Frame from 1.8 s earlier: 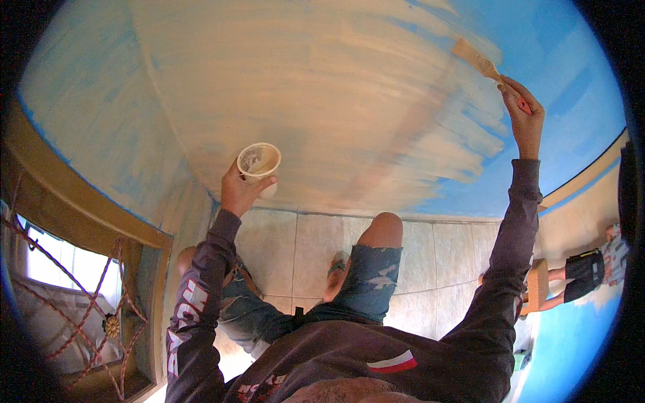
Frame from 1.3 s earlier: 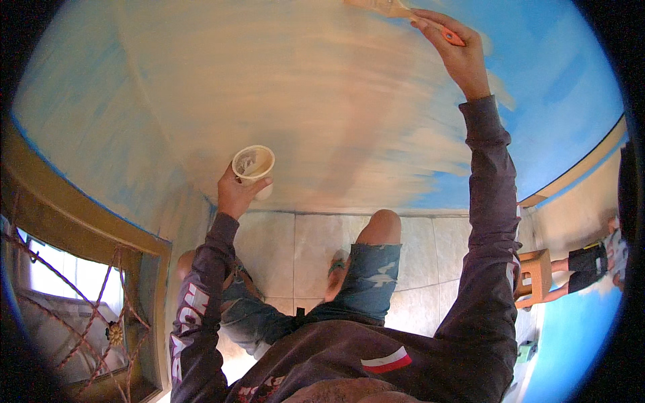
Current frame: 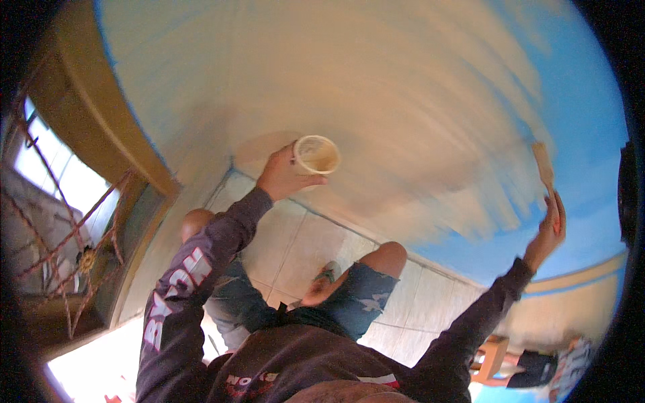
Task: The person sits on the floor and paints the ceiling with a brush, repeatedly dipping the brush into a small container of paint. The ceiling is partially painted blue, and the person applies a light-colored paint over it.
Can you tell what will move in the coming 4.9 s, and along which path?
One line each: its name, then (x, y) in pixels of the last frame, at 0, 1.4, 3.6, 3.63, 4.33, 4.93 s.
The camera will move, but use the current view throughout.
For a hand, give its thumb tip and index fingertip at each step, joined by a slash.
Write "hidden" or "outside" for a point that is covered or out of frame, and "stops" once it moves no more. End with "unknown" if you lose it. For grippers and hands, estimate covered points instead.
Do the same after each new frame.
small white paint cup: (316, 156) (329, 189) (327, 182) (327, 182) (327, 182) (324, 177)
paintbrush with orange handle: (547, 179) (368, 177) (341, 170) (340, 170) (345, 169) (365, 178)
left hand: (323, 180)/(312, 145) (324, 218)/(330, 175) (327, 210)/(327, 163) (327, 210)/(327, 163) (326, 212)/(326, 164) (326, 205)/(323, 162)
right hand: (552, 197)/(554, 187) (392, 155)/(387, 169) (338, 170)/(344, 168) (336, 171)/(343, 168) (351, 163)/(354, 163) (397, 169)/(386, 177)

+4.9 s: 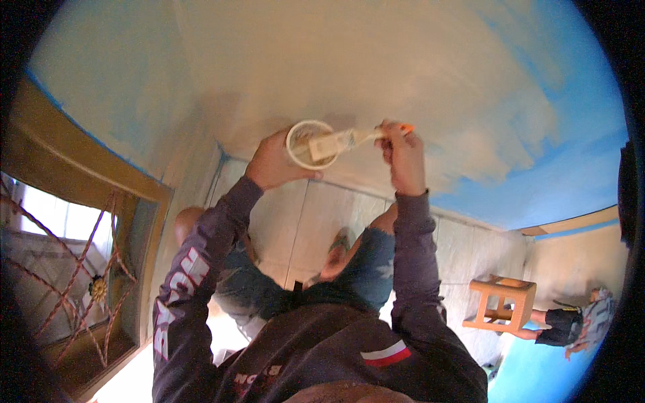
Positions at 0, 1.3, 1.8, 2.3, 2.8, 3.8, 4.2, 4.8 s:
small white paint cup: (311, 145) (296, 131) (295, 128) (295, 129) (295, 129) (298, 130) (292, 130) (292, 131)
paintbrush with orange handle: (356, 138) (350, 131) (351, 126) (396, 17) outside outside outside (569, 135)
left hand: (319, 174)/(308, 130) (310, 154)/(295, 120) (309, 151)/(292, 119) (308, 150)/(291, 119) (308, 151)/(291, 118) (311, 152)/(296, 119) (306, 153)/(289, 121) (303, 154)/(290, 120)
right hand: (389, 122)/(379, 132) (383, 122)/(374, 131) (384, 121)/(375, 128) (443, 38)/(425, 38) (458, 10)/(451, 3) (472, 15)/(463, 4) (463, 1)/outside (577, 152)/(574, 146)

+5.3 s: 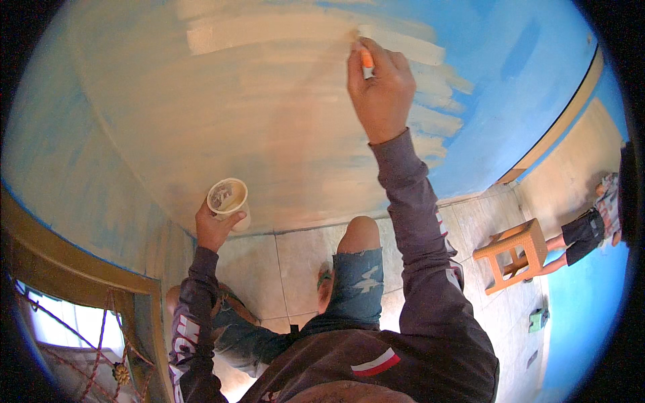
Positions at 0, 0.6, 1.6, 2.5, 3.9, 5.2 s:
small white paint cup: (228, 198) (223, 200) (228, 199) (227, 201) (263, 245) (267, 278)
paintbrush with orange handle: (363, 52) (422, 57) (363, 13) (393, 23) (332, 150) (366, 216)
left hand: (243, 212)/(224, 192) (237, 213)/(219, 194) (243, 212)/(224, 192) (243, 217)/(223, 193) (275, 255)/(257, 239) (280, 290)/(248, 274)
right hand: (354, 52)/(362, 43) (443, 64)/(436, 59) (371, 21)/(374, 14) (415, 28)/(410, 26) (348, 162)/(348, 151) (379, 215)/(376, 216)

